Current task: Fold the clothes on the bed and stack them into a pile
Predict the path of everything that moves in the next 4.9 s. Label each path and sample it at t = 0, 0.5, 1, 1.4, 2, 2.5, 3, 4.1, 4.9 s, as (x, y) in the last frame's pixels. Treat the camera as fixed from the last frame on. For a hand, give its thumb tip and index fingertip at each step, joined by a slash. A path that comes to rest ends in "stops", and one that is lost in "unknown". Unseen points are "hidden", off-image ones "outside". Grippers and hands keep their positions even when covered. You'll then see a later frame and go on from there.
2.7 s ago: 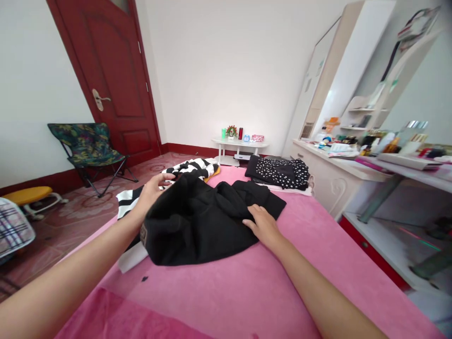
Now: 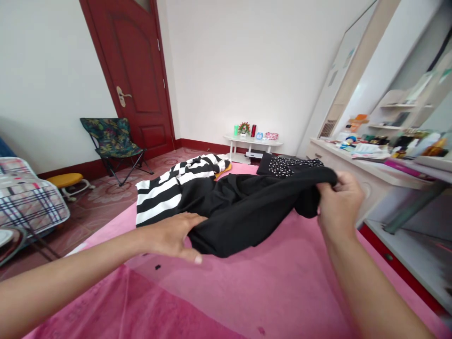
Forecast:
black garment with gold patterned band: (244, 209) (251, 191) (241, 209) (252, 194) (247, 224) (244, 223) (210, 170) (179, 172) (179, 174)
left hand: (205, 247)/(212, 228) (172, 163)/(177, 169) (201, 224)/(204, 194) (194, 191)/(202, 183) (172, 192)/(183, 188) (192, 235)/(208, 207) (159, 184)/(170, 163) (208, 181)/(215, 175) (239, 202)/(237, 193)
right hand: (310, 176)/(315, 174) (334, 175)/(347, 167) unknown

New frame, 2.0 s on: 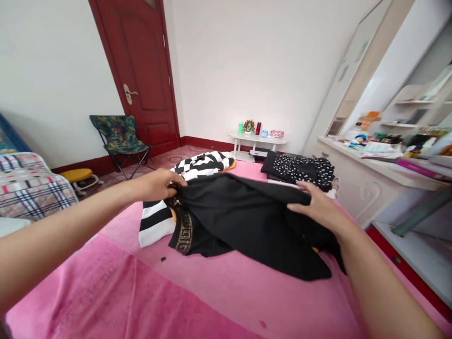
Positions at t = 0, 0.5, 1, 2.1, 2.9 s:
black garment with gold patterned band: (251, 221) (247, 221) (214, 167) (183, 169) (184, 171)
left hand: (177, 188)/(187, 185) (196, 231)/(211, 205) (165, 180)/(176, 160) (212, 179)/(219, 173) (242, 200)/(240, 191)
right hand: (291, 202)/(293, 182) (278, 226)/(274, 194) (251, 145)/(249, 127) (223, 214)/(225, 201) (294, 187)/(304, 184)

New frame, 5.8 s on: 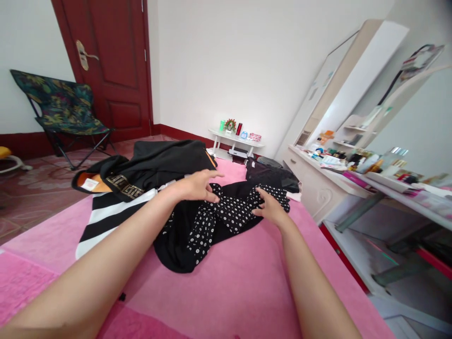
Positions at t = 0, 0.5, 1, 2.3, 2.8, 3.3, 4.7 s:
black top with polka-dot sleeves: (215, 217) (213, 217) (215, 211) (225, 221) (213, 217) (208, 216) (224, 228)
left hand: (217, 200)/(224, 178) (215, 197)/(219, 194) (220, 208)/(216, 197) (212, 217)/(216, 216) (188, 172)/(188, 173) (192, 169)/(193, 167) (225, 160)/(223, 158)
right hand: (254, 211)/(256, 188) (252, 201)/(251, 200) (242, 211)/(246, 190) (255, 207)/(259, 197) (267, 200)/(266, 193) (310, 182)/(303, 170) unknown

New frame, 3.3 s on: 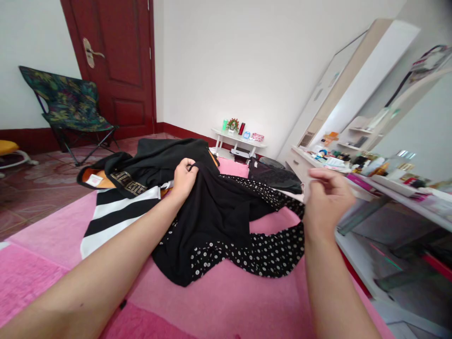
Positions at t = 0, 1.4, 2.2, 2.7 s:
black top with polka-dot sleeves: (212, 215) (229, 228) (235, 235) (243, 276)
left hand: (195, 167)/(196, 166) (230, 159)/(229, 157) (231, 210)/(223, 193) (207, 299)/(220, 238)

